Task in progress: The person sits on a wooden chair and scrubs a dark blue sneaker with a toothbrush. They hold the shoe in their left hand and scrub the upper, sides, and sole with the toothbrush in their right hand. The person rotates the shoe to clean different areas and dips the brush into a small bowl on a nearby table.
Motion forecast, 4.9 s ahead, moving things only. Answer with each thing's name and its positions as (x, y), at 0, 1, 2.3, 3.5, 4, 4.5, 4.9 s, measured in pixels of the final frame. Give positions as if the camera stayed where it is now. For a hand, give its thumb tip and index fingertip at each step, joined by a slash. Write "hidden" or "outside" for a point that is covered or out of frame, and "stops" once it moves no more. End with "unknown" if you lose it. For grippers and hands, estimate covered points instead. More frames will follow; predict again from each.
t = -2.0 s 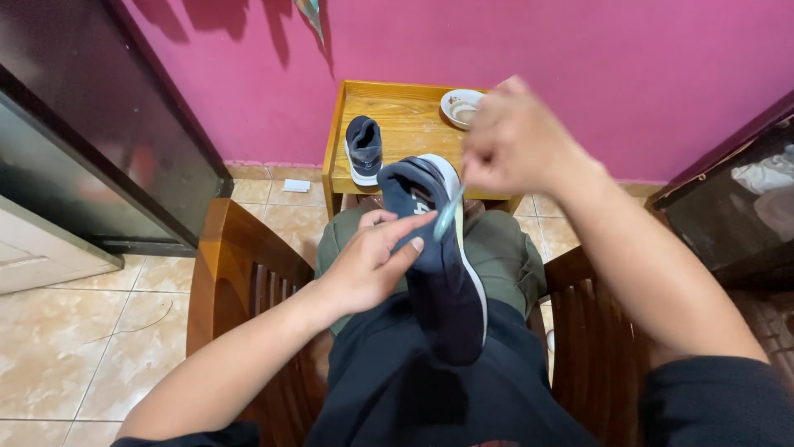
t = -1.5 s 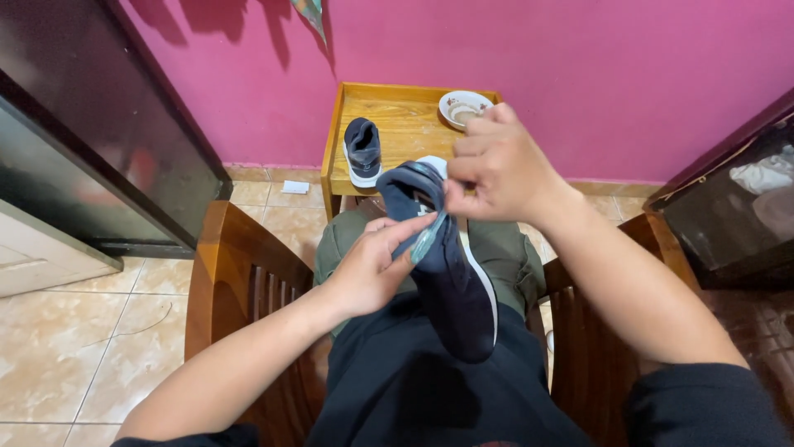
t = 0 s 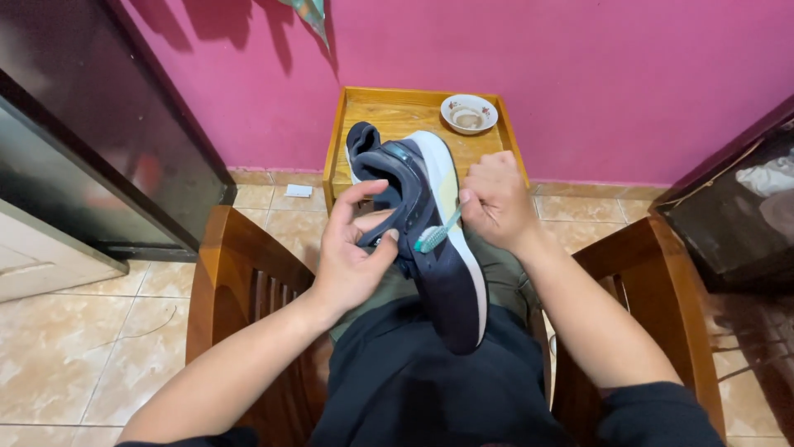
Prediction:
dark blue sneaker with white sole: (429, 242) (427, 241) (440, 197) (447, 207) (437, 206) (454, 214) (445, 211)
teal toothbrush: (455, 217) (473, 161) (525, 208) (515, 153) (512, 175) (523, 171) (520, 154)
left hand: (396, 238)/(387, 183) (394, 238)/(387, 190) (456, 241)/(419, 190) (458, 238)/(422, 196) (430, 233)/(422, 200) (435, 242)/(439, 209) (429, 227)/(425, 199)
right hand: (460, 191)/(475, 209) (478, 143)/(489, 164) (495, 251)/(498, 221) (522, 152)/(553, 140) (515, 171)/(535, 172) (532, 172)/(558, 166) (528, 151)/(551, 144)

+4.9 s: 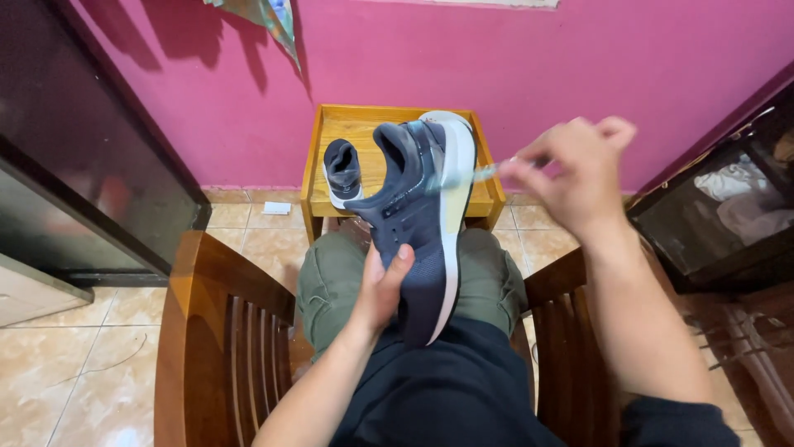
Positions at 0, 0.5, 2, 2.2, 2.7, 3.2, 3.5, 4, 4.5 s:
dark blue sneaker with white sole: (422, 227) (419, 224) (421, 232) (422, 229) (410, 227) (406, 223) (416, 226) (397, 219) (402, 215)
teal toothbrush: (491, 171) (460, 200) (435, 197) (446, 190) (402, 199) (422, 194) (433, 195) (404, 212) (477, 179)
left hand: (407, 244)/(402, 216) (431, 253)/(398, 208) (440, 256)/(405, 214) (440, 258)/(409, 215) (423, 251)/(385, 210) (417, 246)/(376, 204) (428, 250)/(381, 206) (413, 242)/(362, 204) (405, 241)/(381, 204)
right hand: (499, 168)/(521, 161) (458, 197)/(487, 182) (438, 195)/(463, 179) (449, 188)/(471, 176) (405, 195)/(429, 187) (427, 191)/(447, 189) (439, 194)/(458, 191) (410, 207)/(427, 204) (486, 178)/(503, 179)

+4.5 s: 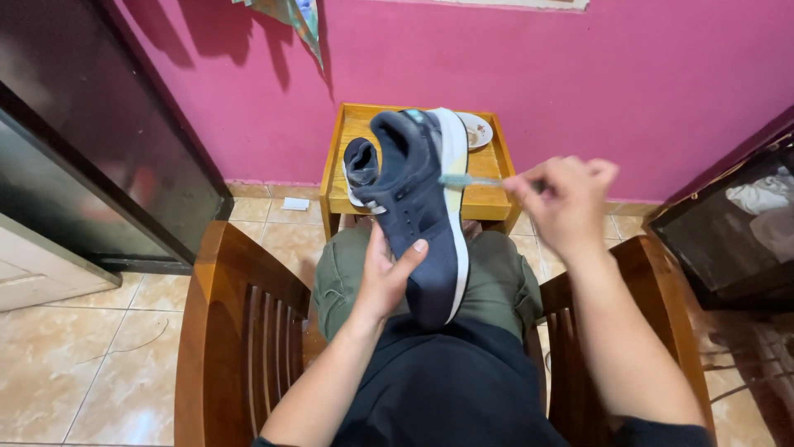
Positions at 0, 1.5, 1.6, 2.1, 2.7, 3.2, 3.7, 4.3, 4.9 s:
dark blue sneaker with white sole: (419, 216) (440, 234) (444, 236) (445, 238) (445, 238) (450, 244) stops
teal toothbrush: (496, 183) (491, 243) (510, 212) (479, 243) (507, 196) (520, 215) (516, 232) (522, 233) (569, 141)
left hand: (421, 241)/(399, 204) (446, 273)/(430, 231) (448, 276)/(432, 231) (457, 278)/(426, 221) (456, 279)/(430, 223) (439, 283)/(435, 238) (441, 284)/(446, 241) (440, 283)/(438, 235) (439, 285)/(432, 235)
right hand: (505, 182)/(523, 184) (498, 238)/(517, 222) (522, 206)/(544, 197) (482, 240)/(509, 223) (517, 194)/(543, 186) (533, 218)/(560, 195) (533, 237)/(544, 207) (537, 242)/(559, 223) (586, 142)/(608, 150)

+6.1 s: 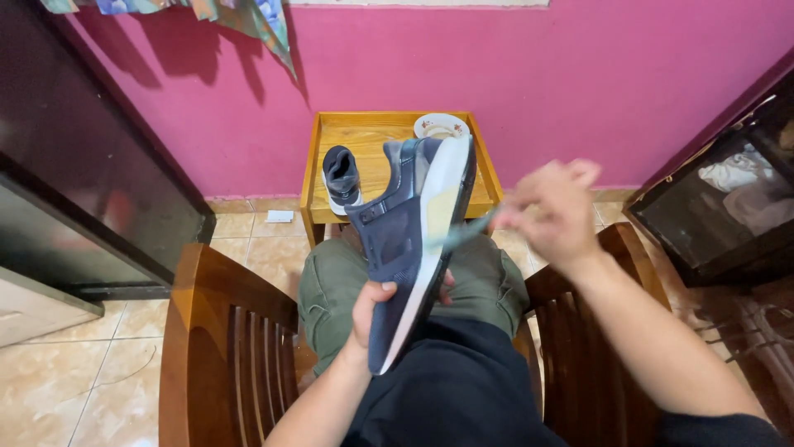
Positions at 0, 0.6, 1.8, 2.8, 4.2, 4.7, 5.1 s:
dark blue sneaker with white sole: (413, 246) (415, 248) (426, 252) (424, 251) (436, 248) (428, 243) (421, 249)
teal toothbrush: (484, 222) (479, 242) (468, 233) (493, 212) (458, 248) (471, 252) (492, 208)
left hand: (397, 274)/(437, 260) (387, 282)/(446, 263) (421, 284)/(416, 253) (425, 281)/(404, 235) (445, 280)/(401, 219) (423, 278)/(399, 221) (403, 272)/(405, 249)
right hand: (485, 220)/(506, 207) (479, 241)/(498, 228) (473, 228)/(494, 224) (496, 211)/(518, 208) (467, 248)/(478, 244) (480, 252)/(489, 249) (502, 215)/(515, 213)

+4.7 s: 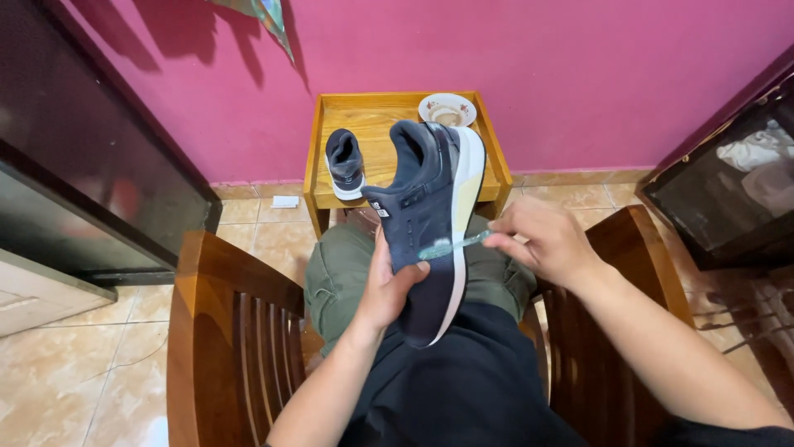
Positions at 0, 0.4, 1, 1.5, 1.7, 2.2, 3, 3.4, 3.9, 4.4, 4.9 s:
teal toothbrush: (475, 238) (497, 193) (480, 218) (465, 228) (465, 228) (485, 212) (525, 177) (507, 190) (463, 235) (470, 242) (484, 208)
left hand: (426, 266)/(402, 207) (406, 259)/(408, 236) (415, 258)/(404, 217) (433, 259)/(395, 202) (436, 269)/(400, 207) (432, 271)/(398, 206) (425, 259)/(387, 203) (428, 261)/(391, 203) (438, 269)/(403, 210) (432, 267)/(398, 206) (428, 264)/(398, 209)
right hand: (484, 239)/(494, 235) (508, 200)/(522, 198) (493, 218)/(503, 215) (475, 231)/(484, 225) (475, 229)/(481, 220) (495, 214)/(502, 204) (534, 180)/(534, 178) (513, 194)/(517, 189) (477, 234)/(484, 228) (484, 238)/(492, 225) (489, 211)/(500, 206)

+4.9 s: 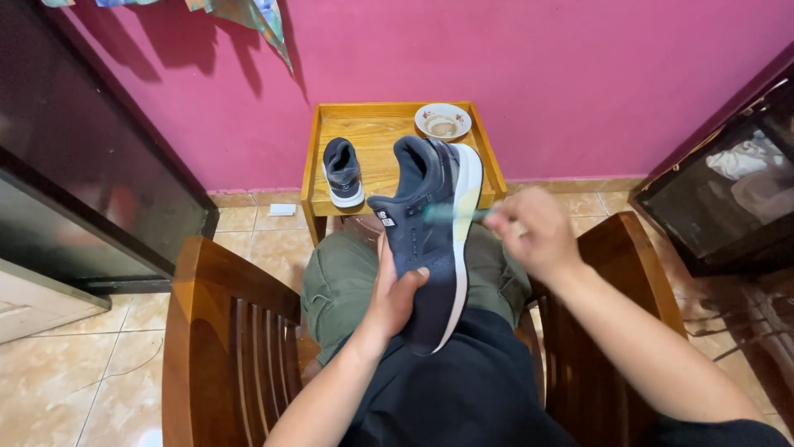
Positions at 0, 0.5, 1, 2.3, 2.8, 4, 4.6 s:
dark blue sneaker with white sole: (431, 243) (432, 244) (431, 242) (448, 253) (437, 246) (434, 241) (404, 204)
teal toothbrush: (479, 215) (488, 201) (474, 231) (513, 189) (504, 204) (457, 248) (485, 232)
left hand: (424, 270)/(395, 217) (427, 272)/(398, 218) (426, 269)/(401, 218) (435, 283)/(420, 219) (427, 277)/(405, 214) (428, 272)/(394, 211) (434, 244)/(373, 219)
right hand: (484, 218)/(494, 213) (495, 207)/(504, 204) (480, 232)/(488, 225) (522, 200)/(530, 193) (511, 210)/(519, 202) (469, 247)/(477, 236) (453, 258)/(464, 216)

